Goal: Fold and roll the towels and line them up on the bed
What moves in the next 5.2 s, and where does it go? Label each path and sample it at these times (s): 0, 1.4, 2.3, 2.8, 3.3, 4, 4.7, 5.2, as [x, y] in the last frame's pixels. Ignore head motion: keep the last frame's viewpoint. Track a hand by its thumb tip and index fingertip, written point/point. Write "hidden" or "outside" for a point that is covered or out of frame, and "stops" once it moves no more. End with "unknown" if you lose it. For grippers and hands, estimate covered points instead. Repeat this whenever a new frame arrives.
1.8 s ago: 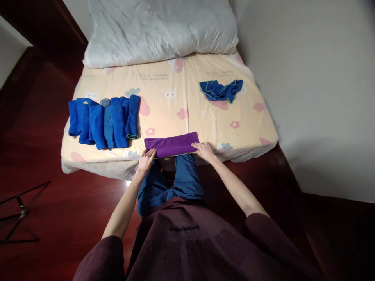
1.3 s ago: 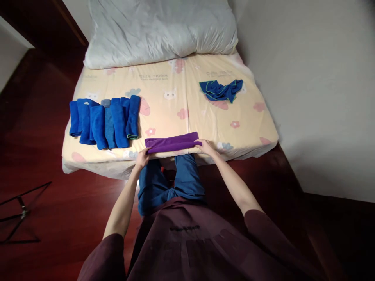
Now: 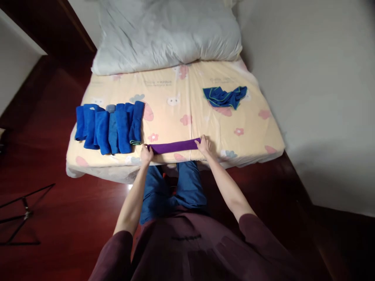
purple towel: [175, 146] [175, 150] [155, 119] [139, 116] [135, 121] [142, 120] [142, 118] [140, 125]
left hand: [150, 147]/[148, 144] [163, 148]/[162, 151] [149, 100]/[152, 100] [136, 103]/[133, 103] [136, 112]/[134, 109] [138, 105]/[131, 96] [149, 123]/[152, 117] [176, 136]/[181, 126]
right hand: [196, 140]/[199, 137] [186, 149]/[185, 144] [160, 143]/[162, 134] [132, 132]/[138, 127] unknown

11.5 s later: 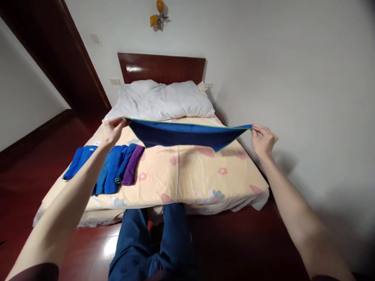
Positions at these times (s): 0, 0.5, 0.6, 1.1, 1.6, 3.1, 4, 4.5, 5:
blue towel with green trim: [185, 134] [183, 164] [183, 171] [183, 174] [182, 174] [181, 171] [179, 173] [181, 169] [181, 169]
left hand: [127, 119]/[128, 118] [143, 182]/[145, 180] [146, 190]/[150, 189] [139, 199]/[144, 198] [146, 161]/[148, 161] [161, 148]/[156, 144] [163, 151]/[158, 148] [182, 160]/[179, 155] [170, 165]/[167, 158]
right hand: [252, 130]/[249, 127] [230, 181]/[226, 181] [230, 188]/[226, 188] [231, 195]/[227, 195] [222, 162]/[220, 160] [206, 146]/[210, 143] [205, 153]/[206, 149] [187, 159]/[188, 153] [198, 165]/[198, 158]

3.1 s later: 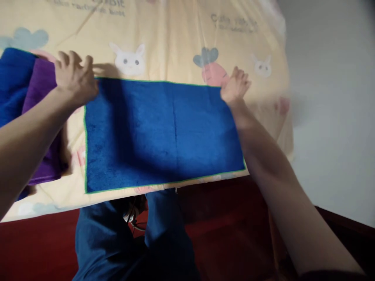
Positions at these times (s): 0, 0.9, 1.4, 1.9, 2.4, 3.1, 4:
left hand: [108, 78]/[91, 58] [117, 91]/[104, 76] [171, 121]/[164, 103] [141, 131]/[133, 111] [145, 143]/[134, 121] [114, 190]/[101, 172] [105, 226]/[103, 206]
right hand: [226, 78]/[236, 68] [219, 96]/[223, 84] [182, 113]/[185, 97] [201, 125]/[204, 108] [204, 129]/[210, 116] [227, 160]/[233, 149] outside/[185, 264]

